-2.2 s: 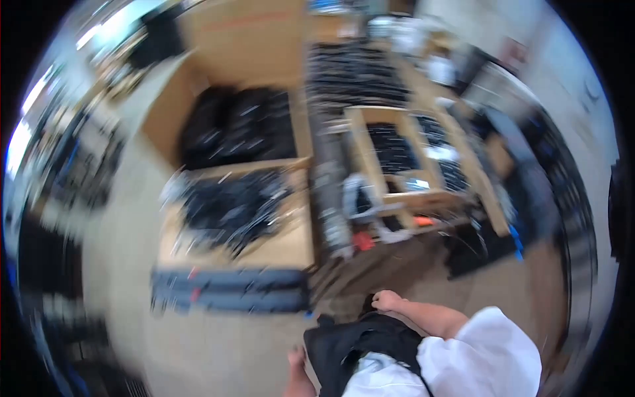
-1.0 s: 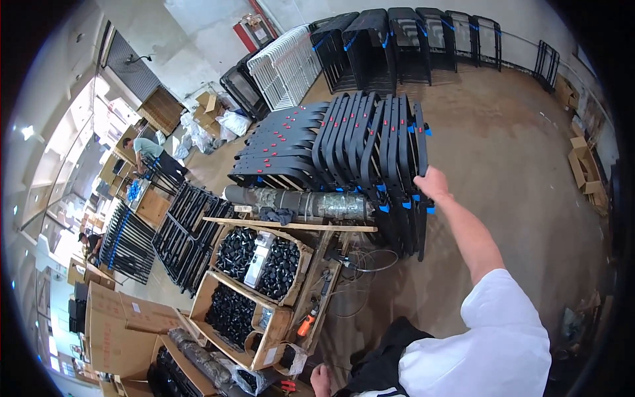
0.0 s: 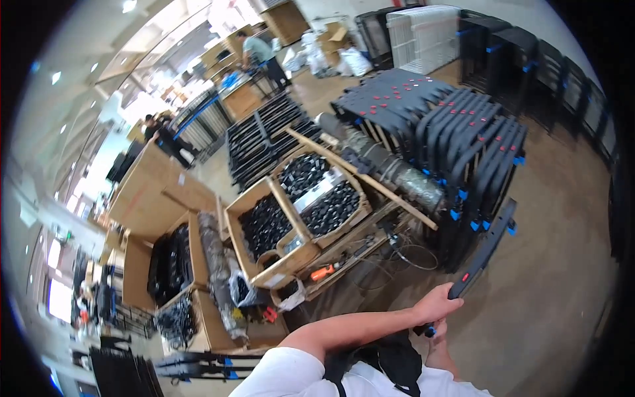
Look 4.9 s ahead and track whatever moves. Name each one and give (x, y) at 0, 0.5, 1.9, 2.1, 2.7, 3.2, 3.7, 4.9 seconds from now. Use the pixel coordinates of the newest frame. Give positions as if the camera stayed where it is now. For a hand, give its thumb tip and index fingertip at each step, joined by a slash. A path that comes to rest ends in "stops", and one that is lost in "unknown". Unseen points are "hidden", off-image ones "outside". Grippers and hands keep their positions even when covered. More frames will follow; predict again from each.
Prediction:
black metal U-shaped frame with blue tape: (473, 270) (442, 238) (300, 242) (310, 236) (319, 238) stops
black pneumatic drill with air hose: hidden hidden hidden hidden hidden (409, 237) (414, 170) (416, 177)
left hand: (463, 300)/(455, 300) (356, 300)/(358, 293) (227, 316)/(223, 318) (224, 315)/(221, 318) (269, 266)/(270, 264) (338, 221)/(340, 220) (414, 146)/(422, 152) (417, 155)/(422, 163)
right hand: (445, 322)/(430, 320) (461, 290)/(445, 294) (376, 229)/(377, 231) (375, 241)/(374, 238) (389, 239)/(397, 232) (409, 246)/(415, 244) (416, 178)/(424, 180) (413, 187)/(419, 194)

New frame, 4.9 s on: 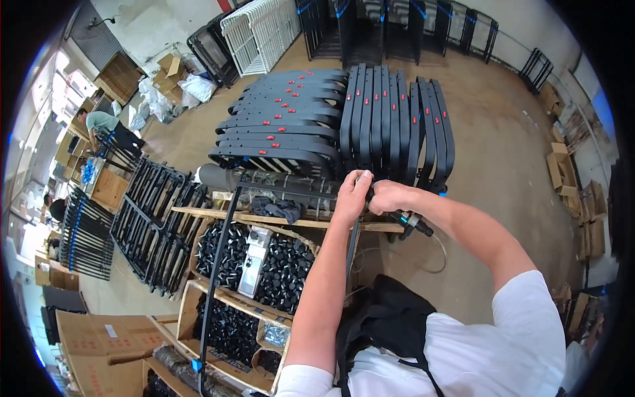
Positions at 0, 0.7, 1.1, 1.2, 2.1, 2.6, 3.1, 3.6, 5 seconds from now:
black pneumatic drill with air hose: (375, 197) (367, 182) (233, 171) (222, 167) (225, 170) (226, 170) (200, 230) (187, 285) (185, 280)
left hand: (367, 172)/(370, 176) (363, 160)/(365, 172) (221, 157)/(230, 163) (210, 154)/(218, 159) (214, 159)/(222, 162) (213, 157)/(221, 159) (187, 220)/(194, 220) (174, 278)/(182, 278) (170, 275)/(177, 274)
right hand: (377, 209)/(386, 212) (371, 197)/(374, 189) (238, 179)/(250, 178) (227, 174)/(238, 175) (233, 175)/(243, 175) (237, 175)/(239, 176) (207, 234)/(216, 230) (193, 293)/(202, 284) (197, 286)/(199, 279)

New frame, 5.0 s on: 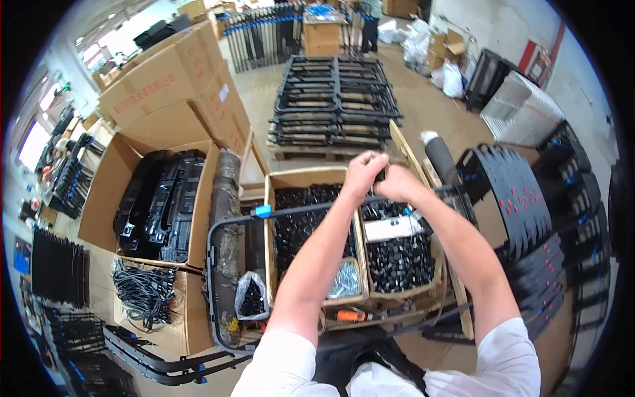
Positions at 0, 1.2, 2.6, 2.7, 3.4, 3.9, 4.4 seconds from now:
black pneumatic drill with air hose: (382, 175) (405, 338) (411, 338) (404, 333) (275, 269) (275, 262) (275, 260)
left hand: (385, 157)/(385, 163) (413, 327)/(412, 324) (422, 334)/(416, 332) (412, 326)/(406, 326) (270, 250)/(270, 261) (271, 245)/(270, 255) (273, 244)/(266, 253)
right hand: (381, 189)/(385, 188) (406, 351)/(413, 345) (409, 355)/(413, 340) (401, 353)/(403, 329) (284, 286)/(278, 260) (281, 278)/(280, 254) (276, 275)/(278, 247)

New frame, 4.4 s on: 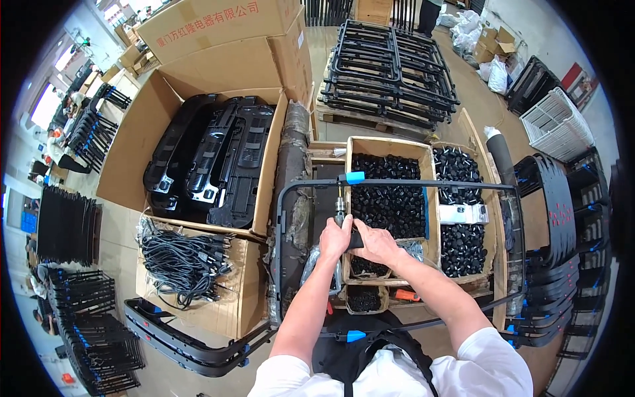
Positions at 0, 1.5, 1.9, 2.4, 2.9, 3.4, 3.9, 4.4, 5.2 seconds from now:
black pneumatic drill with air hose: (349, 233) (346, 237) (356, 239) (360, 236) (359, 232) (360, 228) (358, 231) (359, 235) (359, 339)
left hand: (350, 216)/(336, 224) (348, 222)/(331, 229) (359, 227)/(341, 231) (362, 222)/(343, 227) (363, 218)/(342, 222) (363, 213)/(342, 217) (363, 215)/(343, 220) (363, 218)/(342, 223) (361, 330)/(354, 330)
right hand: (351, 251)/(356, 220) (351, 256)/(354, 236) (361, 260)/(366, 231) (366, 255)/(370, 228) (366, 251)/(370, 224) (366, 246)/(369, 218) (365, 249)/(365, 229) (363, 252)/(364, 233) (372, 356)/(370, 338)

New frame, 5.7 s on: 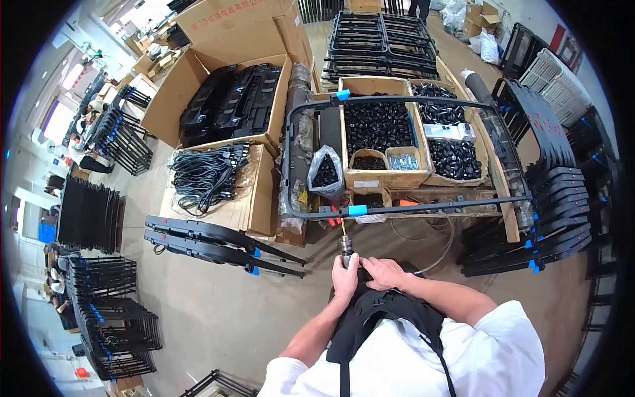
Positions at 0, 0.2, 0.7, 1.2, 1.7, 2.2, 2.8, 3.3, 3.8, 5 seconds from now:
black pneumatic drill with air hose: (353, 263) (354, 263) (354, 260) (352, 256) (349, 253) (350, 258) (362, 257) (363, 253) (362, 251) (456, 249)
left hand: (354, 254)/(351, 260) (354, 252)/(350, 259) (352, 247)/(348, 254) (350, 243)/(345, 251) (349, 245)/(346, 251) (350, 250)/(347, 257) (363, 250)/(358, 257) (364, 245)/(356, 251) (363, 243)/(354, 247) (405, 252)/(402, 253)
right hand: (367, 283)/(362, 259) (365, 284)/(362, 260) (362, 280)/(364, 256) (360, 276)/(360, 248) (359, 277)/(358, 262) (361, 282)/(360, 267) (371, 281)/(372, 257) (373, 278)/(373, 246) (372, 276)/(368, 256) (450, 263)/(457, 255)

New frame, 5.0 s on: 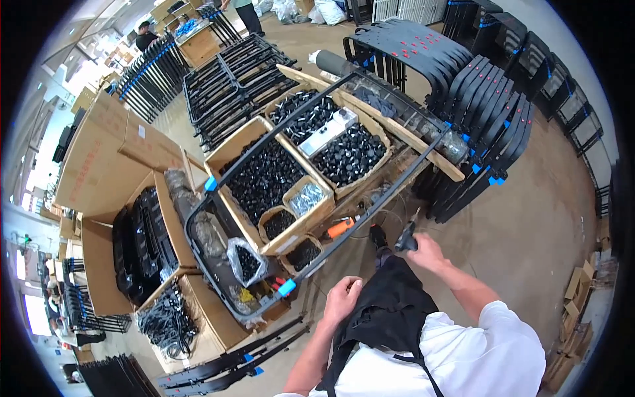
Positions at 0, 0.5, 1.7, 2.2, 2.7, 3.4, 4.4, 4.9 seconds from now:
black pneumatic drill with air hose: (407, 238) (392, 183) hidden (409, 182) stops
black round foot knob with threaded stud: hidden hidden (364, 144) (420, 145) (453, 140) (446, 138) (455, 147) (451, 145)
left hand: (358, 282)/(358, 282) (364, 165)/(358, 161) (345, 76)/(342, 73) (348, 78)/(351, 73) (345, 76)/(349, 74) (347, 75)/(350, 71) (353, 77)/(352, 74) (352, 75)/(351, 72)
right hand: (411, 253)/(413, 238) (400, 189)/(403, 174) (371, 150)/(369, 148) (421, 149)/(417, 143) (455, 146)/(455, 137) (445, 142)/(447, 135) (455, 158)/(462, 149) (458, 151)/(458, 146)

